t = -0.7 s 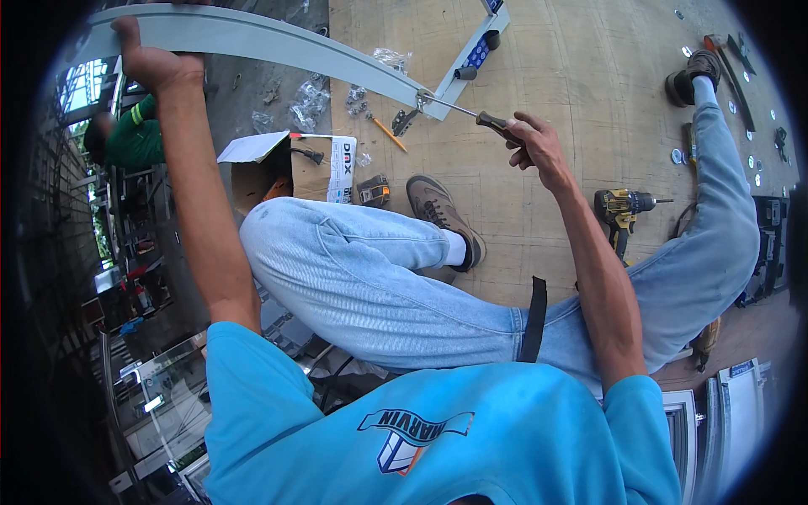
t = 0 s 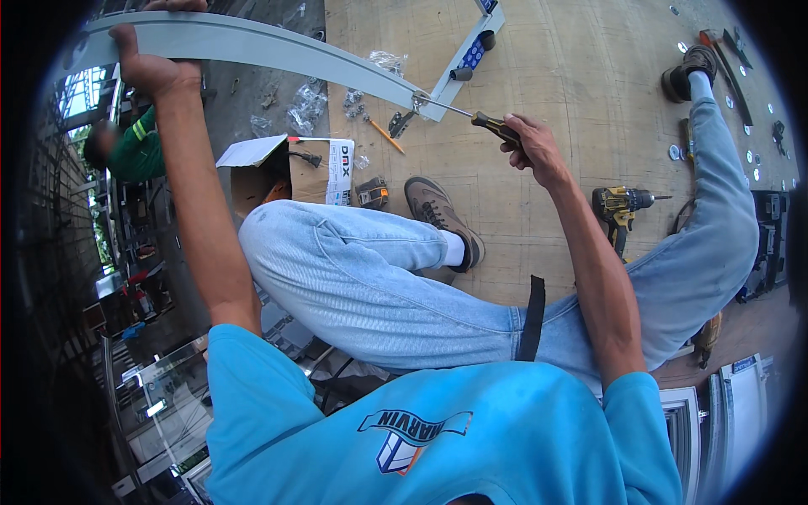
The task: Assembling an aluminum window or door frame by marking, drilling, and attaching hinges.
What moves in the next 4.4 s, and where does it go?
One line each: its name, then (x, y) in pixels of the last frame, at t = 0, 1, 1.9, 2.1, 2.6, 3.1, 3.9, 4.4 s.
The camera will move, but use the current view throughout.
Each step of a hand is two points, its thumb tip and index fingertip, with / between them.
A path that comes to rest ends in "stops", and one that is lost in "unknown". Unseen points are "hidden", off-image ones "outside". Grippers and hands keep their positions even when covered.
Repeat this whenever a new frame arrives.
gray aluminum window frame: (246, 42) (249, 44) (249, 44) (250, 41) (295, 57) (323, 30) (387, 31) (571, 57)
black and yellow screwdriver: (481, 119) (488, 126) (485, 123) (487, 122) (484, 165) (416, 127) stops
left hand: (110, 34)/(164, 1) (112, 33)/(163, 6) (110, 37)/(162, 7) (111, 34)/(165, 3) (177, 9)/(219, 3) (159, 20)/outside (271, 25)/(319, 10) (441, 96)/(449, 91)
right hand: (509, 116)/(503, 122) (511, 134)/(510, 128) (507, 135)/(506, 131) (511, 136)/(509, 130) (500, 175)/(499, 178) (513, 219)/(520, 201) (545, 101)/(534, 65) (712, 52)/(692, 28)

